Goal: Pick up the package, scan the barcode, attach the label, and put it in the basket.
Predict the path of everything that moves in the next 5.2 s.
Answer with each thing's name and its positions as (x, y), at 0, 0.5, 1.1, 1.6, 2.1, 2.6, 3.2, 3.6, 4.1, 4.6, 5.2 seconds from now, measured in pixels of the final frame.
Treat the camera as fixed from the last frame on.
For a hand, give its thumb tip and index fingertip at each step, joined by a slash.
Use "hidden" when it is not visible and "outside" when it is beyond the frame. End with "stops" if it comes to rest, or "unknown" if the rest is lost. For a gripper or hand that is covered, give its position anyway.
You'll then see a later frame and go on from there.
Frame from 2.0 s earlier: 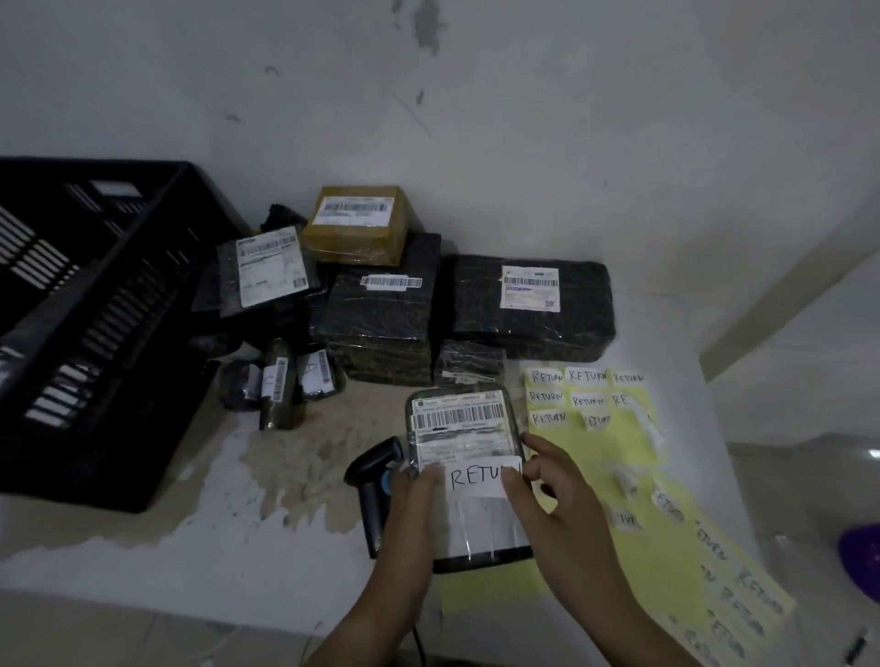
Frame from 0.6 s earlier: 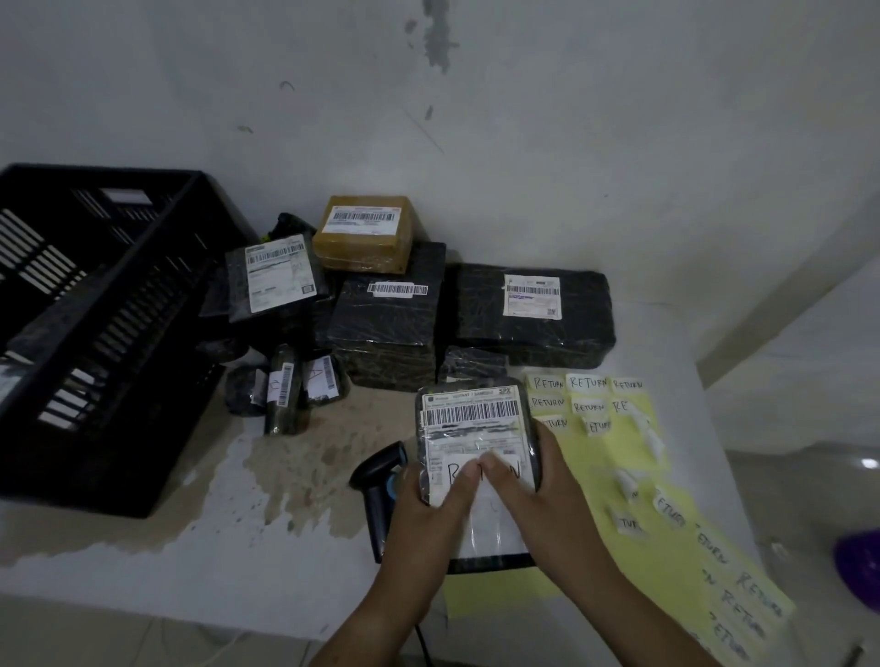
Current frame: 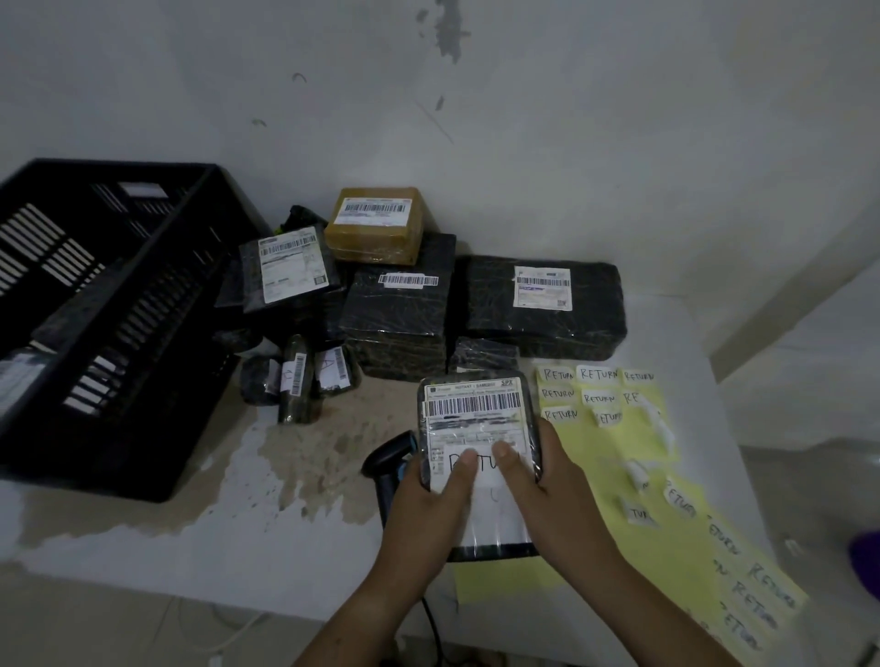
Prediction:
black rectangular package with long white shipping label: (478, 468) (363, 437) (113, 302) (63, 288) (17, 322) outside stops
flat black package with TNG shipping label: (287, 267) (287, 267) (287, 267) (287, 267) (287, 267) (287, 267) (287, 267) (287, 267) (283, 268) (272, 271) (260, 276)
white RETURN sticker: (481, 461) (358, 435) (100, 303) (58, 293) (6, 320) outside stops
left hand: (476, 441)/(456, 428) (284, 411)/(338, 403) outside outside outside outside outside (127, 321)/(117, 262) (149, 324)/(139, 270) (152, 330)/(143, 273) (149, 329)/(156, 290)
right hand: (497, 444)/(504, 411) (373, 431)/(384, 380) (101, 303)/(125, 270) (44, 273)/(62, 248) outside/(42, 301) outside/(3, 360) outside (215, 319)/(219, 286) (306, 278)/(345, 269) (304, 285)/(333, 289) (290, 296)/(300, 294)

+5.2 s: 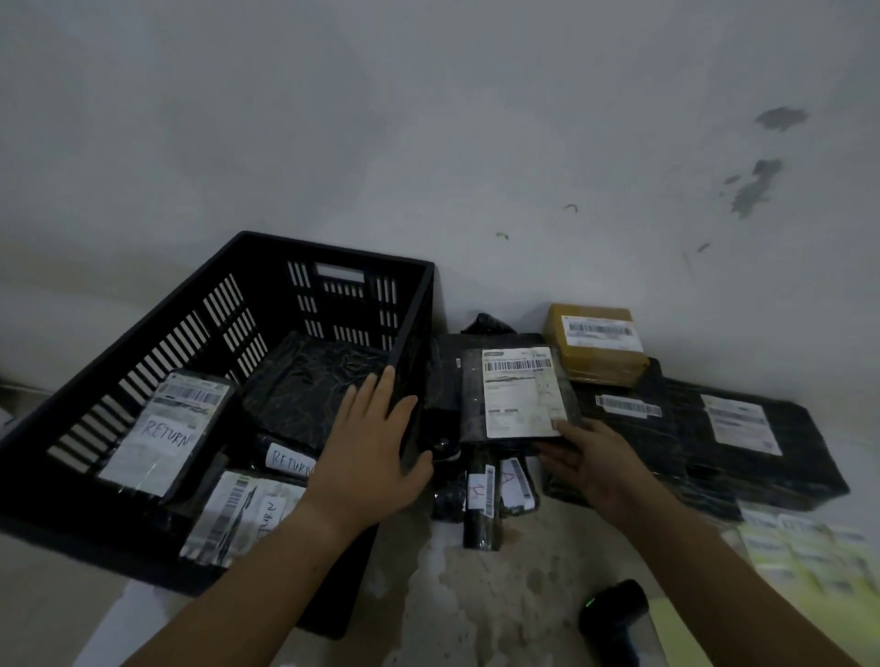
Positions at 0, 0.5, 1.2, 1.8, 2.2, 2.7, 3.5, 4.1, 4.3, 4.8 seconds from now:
flat black package with TNG shipping label: (517, 395) (565, 542) (503, 587) (653, 607) (683, 626) (685, 628) (612, 618) (685, 635) (707, 640) (710, 628)
black handheld barcode scanner: (613, 618) (613, 618) (628, 631) outside outside outside (651, 614) outside stops
left hand: (427, 449)/(412, 398) (529, 557)/(538, 531) (487, 622)/(481, 581) (606, 620)/(645, 610) (641, 644)/(681, 636) (645, 641)/(694, 636) (594, 640)/(618, 632) (671, 633)/(689, 636) (693, 634)/(711, 639) (703, 622)/(705, 618)
right hand: (554, 422)/(553, 418) (634, 618)/(622, 595) outside/(630, 633) outside outside outside outside/(656, 621) outside/(791, 630) (836, 627)/(835, 602) (800, 593)/(787, 558)

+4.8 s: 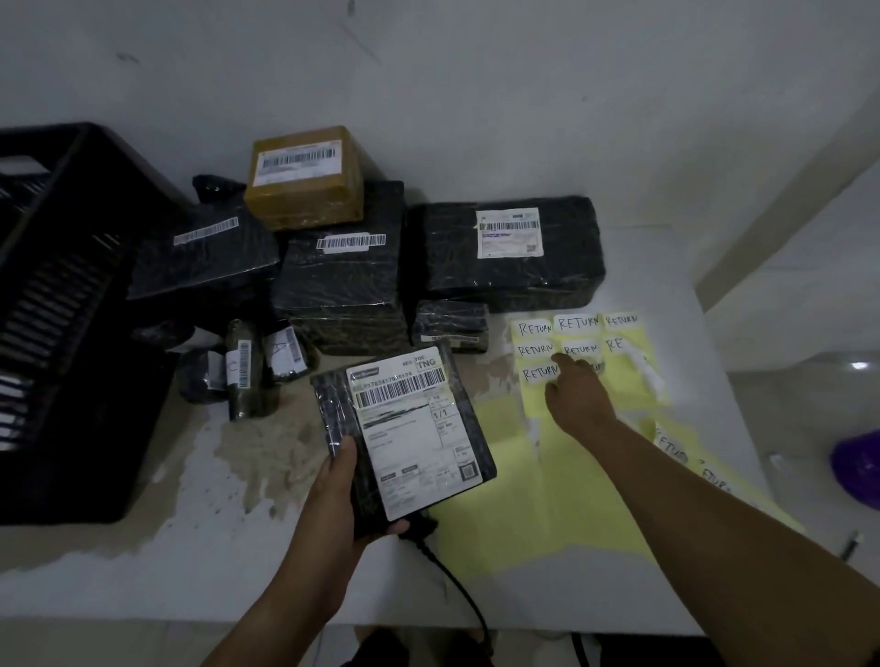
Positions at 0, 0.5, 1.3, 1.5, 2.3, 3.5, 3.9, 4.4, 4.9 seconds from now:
flat black package with TNG shipping label: (406, 436) (413, 439) (410, 457) (410, 470) (368, 510) (394, 475) (358, 444) (183, 403) outside
white RETURN sticker: (540, 373) (540, 372) (478, 435) (416, 494) (383, 521) (400, 490) (365, 459) (188, 418) outside
left hand: (346, 435)/(380, 430) (357, 436)/(386, 432) (348, 448)/(365, 436) (354, 457)/(377, 444) (364, 527)/(346, 496) (375, 477)/(349, 447) (312, 445)/(313, 420) (78, 403)/(124, 375) outside
right hand: (556, 384)/(556, 355) (557, 378)/(561, 364) (502, 445)/(516, 454) (444, 487)/(456, 493) (403, 523)/(411, 511) (409, 480)/(442, 452) (398, 431)/(431, 461) (229, 394)/(258, 349) (29, 296)/(26, 292)

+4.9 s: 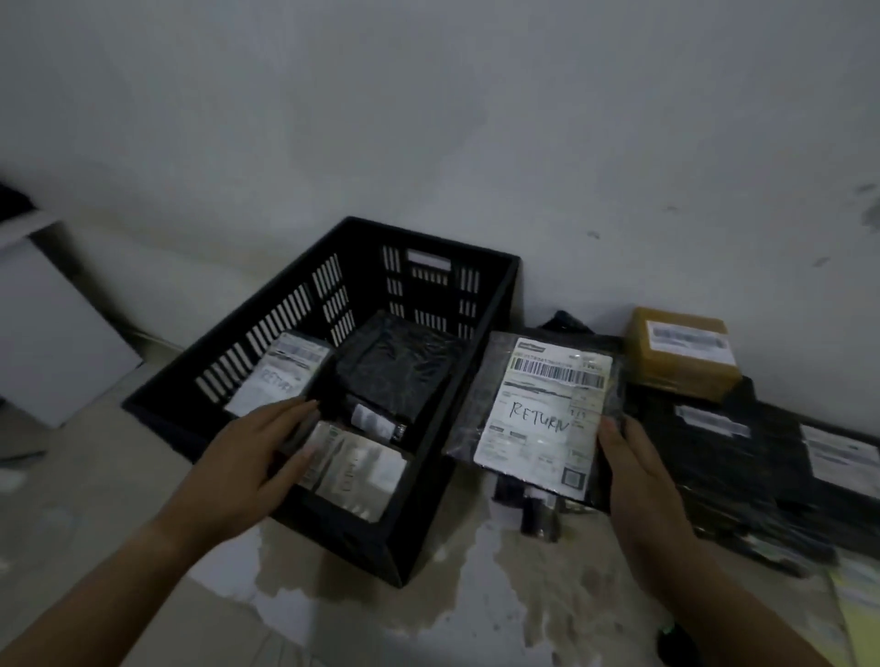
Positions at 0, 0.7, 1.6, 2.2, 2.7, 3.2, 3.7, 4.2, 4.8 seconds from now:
flat black package with TNG shipping label: (539, 415) (400, 329) (389, 352) (396, 356) stops
dark cylindrical package marked B: (542, 516) (542, 516) (542, 516) (542, 516) (542, 516) (553, 496) (620, 575) (622, 643) (569, 605)
white RETURN sticker: (539, 418) (397, 334) (391, 356) stops
left hand: (316, 443)/(316, 409) (299, 449)/(308, 409) (301, 451)/(309, 403) (465, 433)/(461, 369) (469, 442)/(479, 392) (474, 443)/(484, 395) (564, 503)/(565, 449) (625, 604)/(590, 574) (560, 588)/(520, 552)
right hand: (605, 420)/(581, 408) (417, 351)/(416, 332) (399, 385)/(408, 362) (532, 520)/(520, 468) (565, 525)/(569, 509) (543, 527)/(557, 509) (625, 628)/(637, 593) outside/(657, 650) outside

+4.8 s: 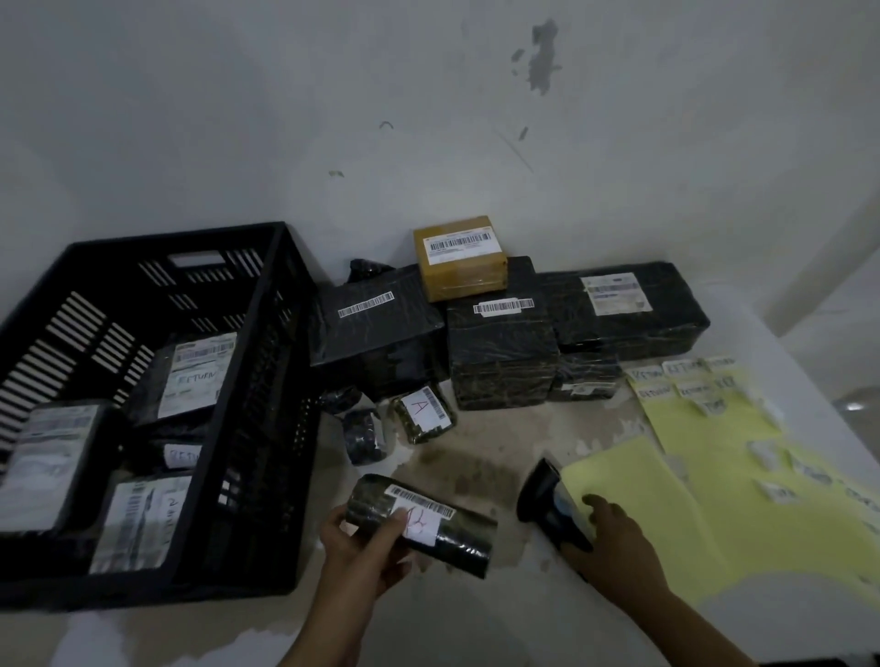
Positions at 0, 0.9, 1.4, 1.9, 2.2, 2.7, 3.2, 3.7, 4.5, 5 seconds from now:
dark cylindrical package marked B: (421, 524) (500, 445) (481, 438) (463, 445) (471, 442) (479, 443) (481, 447) (474, 453) (540, 505) (598, 489)
black handheld barcode scanner: (546, 502) (657, 440) (658, 522) (566, 516) (574, 490) (597, 508) (558, 497) (540, 493) (541, 491) (529, 503)
left hand: (403, 516)/(367, 502) (487, 461)/(499, 436) (435, 455)/(457, 445) (407, 452)/(433, 450) (415, 444)/(437, 439) (425, 447)/(443, 440) (421, 450)/(445, 445) (450, 478)/(467, 464) (566, 529)/(554, 493) (591, 454)/(584, 463)
right hand: (558, 539)/(585, 501) (680, 497)/(662, 505) outside/(662, 579) (609, 584)/(585, 573) (645, 580)/(575, 536) (686, 604)/(600, 563) unknown

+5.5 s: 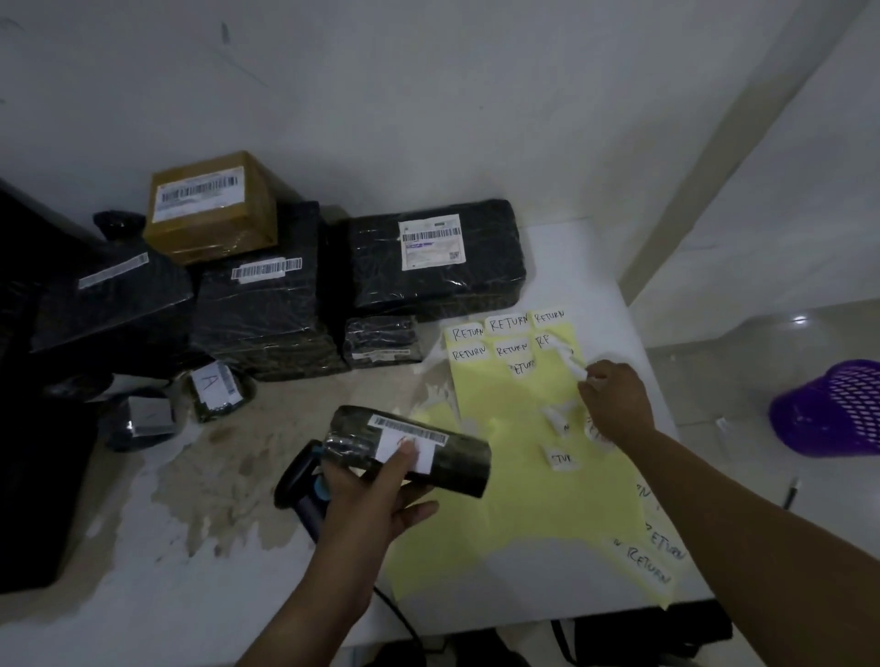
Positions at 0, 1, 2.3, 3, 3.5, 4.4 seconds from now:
dark cylindrical package marked B: (408, 451) (402, 447) (142, 558) (190, 526) (212, 556) (145, 595)
white RETURN sticker: (577, 370) (463, 485) (174, 560) (208, 530) (230, 555) (152, 582)
left hand: (411, 447)/(378, 418) (343, 453)/(333, 427) (88, 582)/(122, 510) (155, 521)/(129, 499) (189, 543)/(141, 507) (99, 599)/(118, 556)
right hand: (587, 389)/(588, 385) (496, 517)/(461, 489) (165, 554)/(151, 555) (223, 559)/(263, 456) (262, 527)/(249, 530) (176, 624)/(159, 567)

